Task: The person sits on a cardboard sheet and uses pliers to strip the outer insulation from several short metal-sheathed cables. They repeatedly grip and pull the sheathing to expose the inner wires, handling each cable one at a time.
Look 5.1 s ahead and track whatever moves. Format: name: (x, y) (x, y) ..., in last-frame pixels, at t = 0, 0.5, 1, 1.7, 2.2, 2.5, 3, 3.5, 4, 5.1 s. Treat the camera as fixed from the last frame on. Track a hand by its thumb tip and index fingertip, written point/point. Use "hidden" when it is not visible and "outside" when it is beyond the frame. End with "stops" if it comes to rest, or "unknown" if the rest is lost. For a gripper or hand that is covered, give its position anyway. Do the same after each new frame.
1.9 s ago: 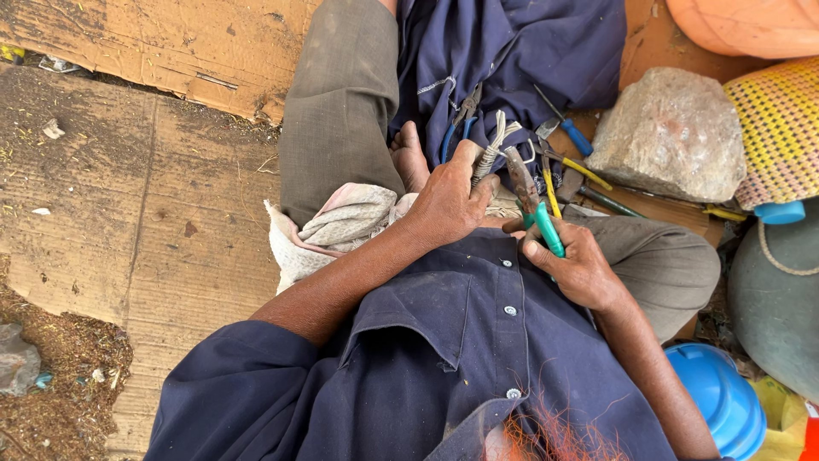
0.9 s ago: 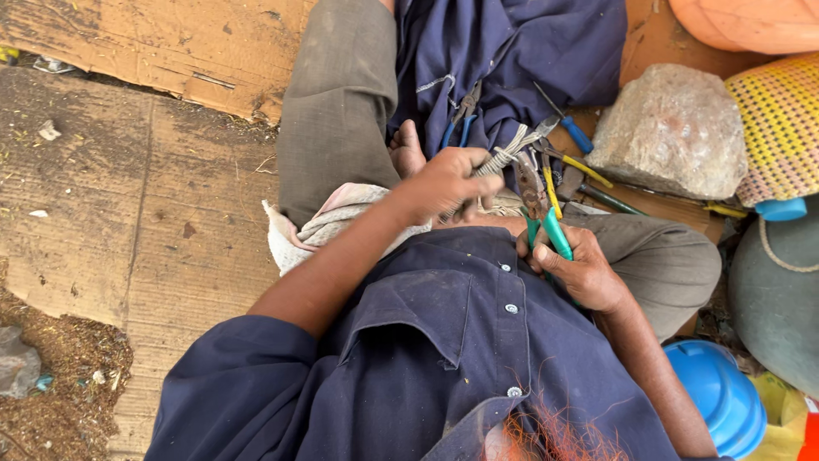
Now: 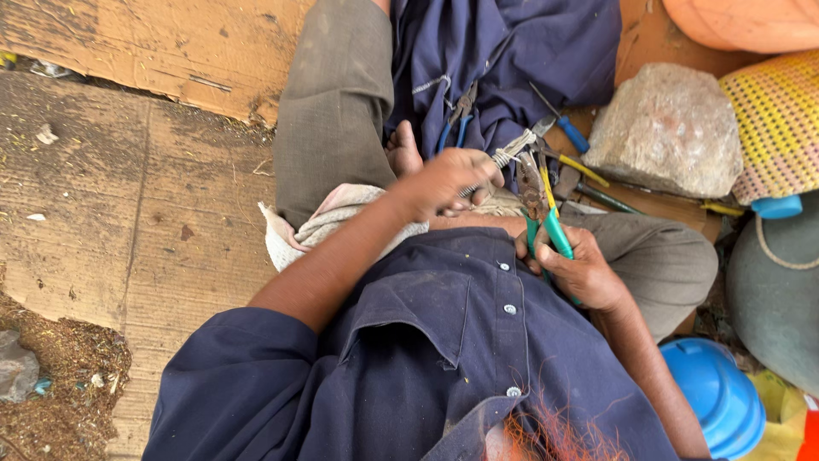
short metal-sheathed cable: (503, 156) (504, 148) (498, 167) (477, 131) (470, 152) (475, 144) (485, 189) (468, 133) (478, 183) (466, 145)
green-handled pliers: (541, 214) (544, 206) (549, 216) (543, 214) (557, 221) (555, 226) (589, 187) (578, 245) (606, 155) (589, 186)
left hand: (495, 165)/(498, 180) (493, 169)/(483, 163) (489, 158)/(507, 186) (469, 145)/(463, 144) (453, 153)/(477, 175) (478, 152)/(468, 150) (464, 209)/(471, 194) (469, 144)/(455, 140) (456, 201)/(462, 190) (460, 159)/(448, 152)
right hand: (537, 247)/(539, 258) (544, 248)/(543, 255) (552, 247)/(551, 261) (530, 254)/(536, 262) (558, 263)/(562, 271) (550, 270)/(557, 274) (580, 227)/(578, 235) (568, 283)/(579, 288) (590, 203)/(600, 205) (576, 219)/(593, 226)

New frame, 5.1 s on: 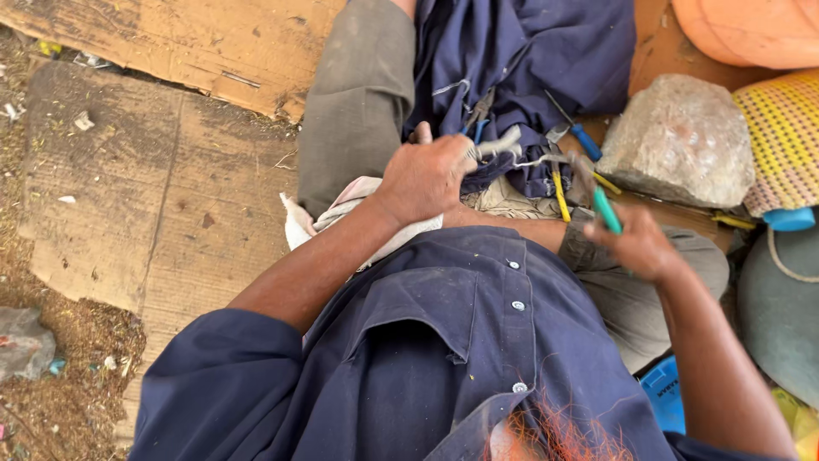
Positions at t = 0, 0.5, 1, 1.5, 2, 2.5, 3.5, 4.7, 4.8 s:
short metal-sheathed cable: (476, 152) (416, 73) (453, 169) (478, 162) (491, 167) (482, 172) (498, 186) (513, 196) (514, 194)
green-handled pliers: (598, 196) (696, 263) outside (563, 183) (522, 199) stops
yellow-handled cutting pliers: (566, 168) (566, 168) (566, 168) (566, 168) (566, 168) (567, 161) (561, 232) (565, 243) (565, 242)
left hand: (470, 166)/(459, 159) (418, 87)/(407, 83) (452, 186)/(470, 167) (476, 181)/(489, 159) (486, 179)/(503, 166) (477, 184)/(491, 173) (493, 193)/(509, 185) (503, 213)/(514, 185) (506, 212)/(516, 185)
right hand: (583, 229)/(600, 236) (661, 306)/(662, 304) outside (543, 215)/(541, 214) (528, 217)/(542, 200) (559, 207)/(574, 173) (546, 265)/(547, 218) (543, 274)/(555, 233) (543, 273)/(556, 234)

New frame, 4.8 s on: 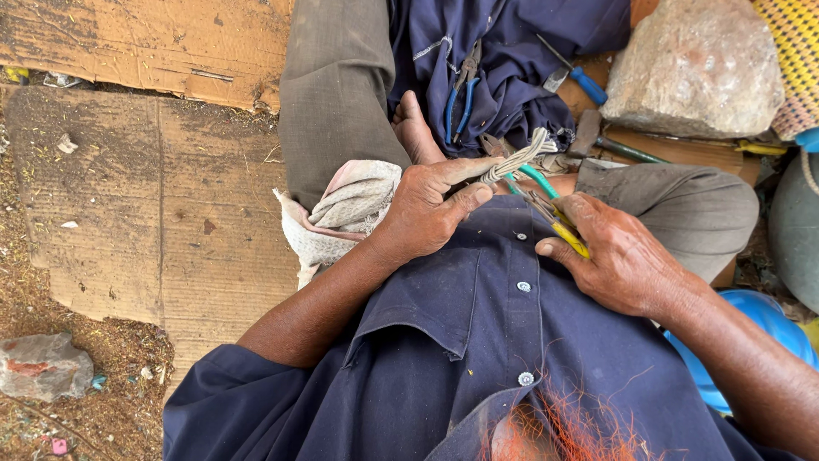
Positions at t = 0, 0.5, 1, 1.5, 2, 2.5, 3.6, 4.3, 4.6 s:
short metal-sheathed cable: (496, 172) (493, 167) (486, 167) (490, 169) (491, 170) (490, 174) (487, 177) (506, 157) (514, 148)
yellow-handled cutting pliers: (553, 220) (542, 216) (541, 221) (544, 221) (541, 221) (539, 224) (530, 231) (534, 218) (545, 210)
left hand: (490, 193)/(498, 161) (491, 185)/(500, 166) (485, 188)/(486, 162) (484, 182)/(488, 163) (485, 183)/(489, 168) (489, 190)/(486, 171) (485, 193)/(483, 176) (498, 164)/(505, 160) (499, 150)/(503, 156)
right hand: (539, 250)/(550, 206) (535, 242)/(534, 192) (538, 251)/(538, 224) (540, 250)/(537, 224) (541, 251)/(534, 229) (547, 253)/(537, 238) (535, 267)/(538, 257) (532, 251)/(532, 242) (526, 234)/(537, 225)

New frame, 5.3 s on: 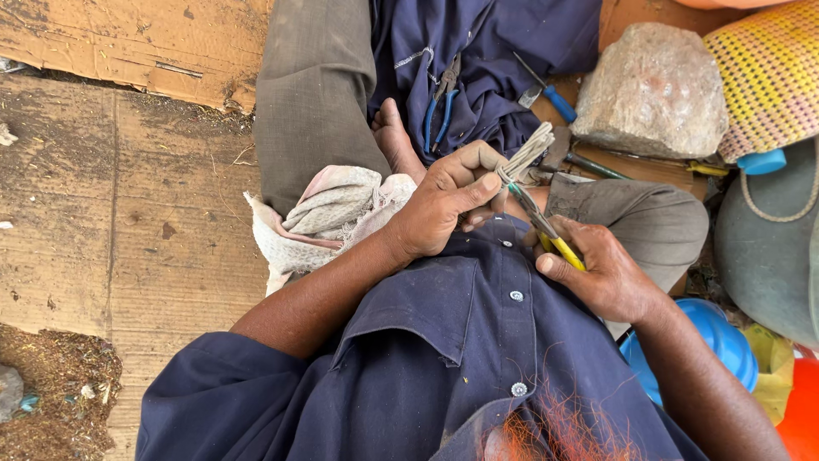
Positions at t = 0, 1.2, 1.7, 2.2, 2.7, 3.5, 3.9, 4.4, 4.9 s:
short metal-sheathed cable: (507, 172) (489, 155) (433, 155) (419, 150) (428, 150) (452, 158) (455, 170) (463, 184) (447, 171)
yellow-handled cutting pliers: (549, 233) (556, 226) (549, 151) (531, 139) stops
left hand: (496, 174)/(503, 179) (480, 168)/(491, 166) (421, 139)/(437, 161) (411, 133)/(427, 149) (414, 135)/(436, 159) (431, 141)/(459, 188) (435, 150)/(484, 183) (455, 158)/(482, 199) (449, 171)/(464, 187)
right hand: (536, 263)/(531, 243) (543, 252)/(541, 236) (536, 176)/(570, 145) (529, 165)/(559, 133) (525, 179)/(537, 169) (519, 181)/(536, 172) (517, 181)/(532, 171) (520, 178)/(535, 170) (520, 179)/(543, 153)

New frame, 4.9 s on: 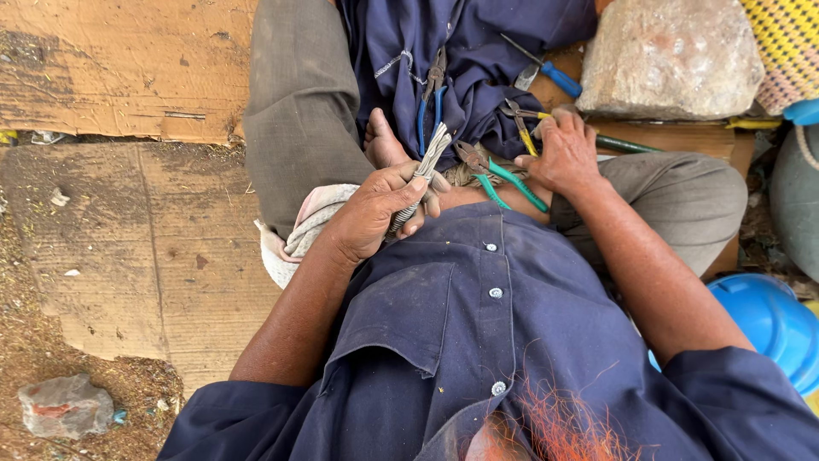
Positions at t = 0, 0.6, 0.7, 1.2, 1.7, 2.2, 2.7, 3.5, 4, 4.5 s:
short metal-sheathed cable: (421, 175) (421, 168) (420, 170) (426, 175) (430, 175) (430, 180) (435, 194) (455, 210) (426, 200) (432, 164)
green-handled pliers: (489, 170) (490, 169) (489, 170) (515, 170) (498, 173) (499, 173) (512, 182) (556, 165) (523, 152) (510, 162)
left hand: (422, 176)/(443, 188) (420, 174)/(437, 186) (422, 173)/(435, 189) (423, 177)/(433, 199) (427, 178)/(433, 201) (430, 188)/(451, 198) (448, 210)/(446, 211) (462, 231)/(446, 223) (452, 208)/(436, 188) (450, 169)/(449, 169)
right hand: (521, 164)/(541, 133) (494, 194)/(505, 181) (490, 195)/(504, 183) (522, 224)/(509, 199) (505, 219)/(487, 189) (493, 216)/(500, 199) (506, 221)/(501, 193) (576, 188)/(543, 161) (536, 187)/(522, 157) (516, 204)/(503, 166)

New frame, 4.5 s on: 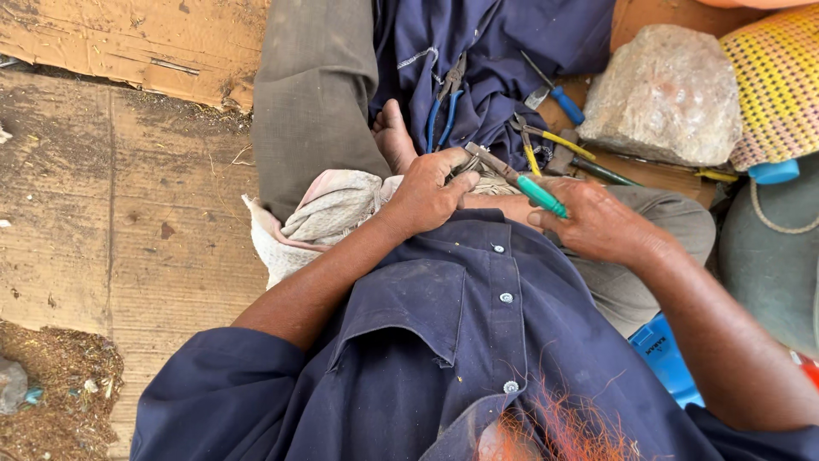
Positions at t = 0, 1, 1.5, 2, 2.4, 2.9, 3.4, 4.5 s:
short metal-sheathed cable: (458, 170) (469, 180) (471, 191) (452, 171) (437, 147) (462, 167) (470, 177) (472, 191)
green-handled pliers: (518, 182) (509, 189) (515, 187) (515, 187) (515, 187) (522, 191) (545, 197) (552, 199)
left hand: (476, 179)/(472, 178) (473, 184)/(464, 186) (477, 204)/(476, 187) (453, 182)/(463, 180) (438, 145)/(455, 126) (454, 170)/(485, 147) (468, 172)/(495, 170) (469, 187)/(495, 191)
right hand: (534, 222)/(525, 185) (516, 194)/(517, 175) (517, 180)/(520, 181) outside/(802, 32) (532, 205)/(549, 187) (536, 221)/(544, 200) (541, 233)/(540, 224) (549, 236)/(548, 226)

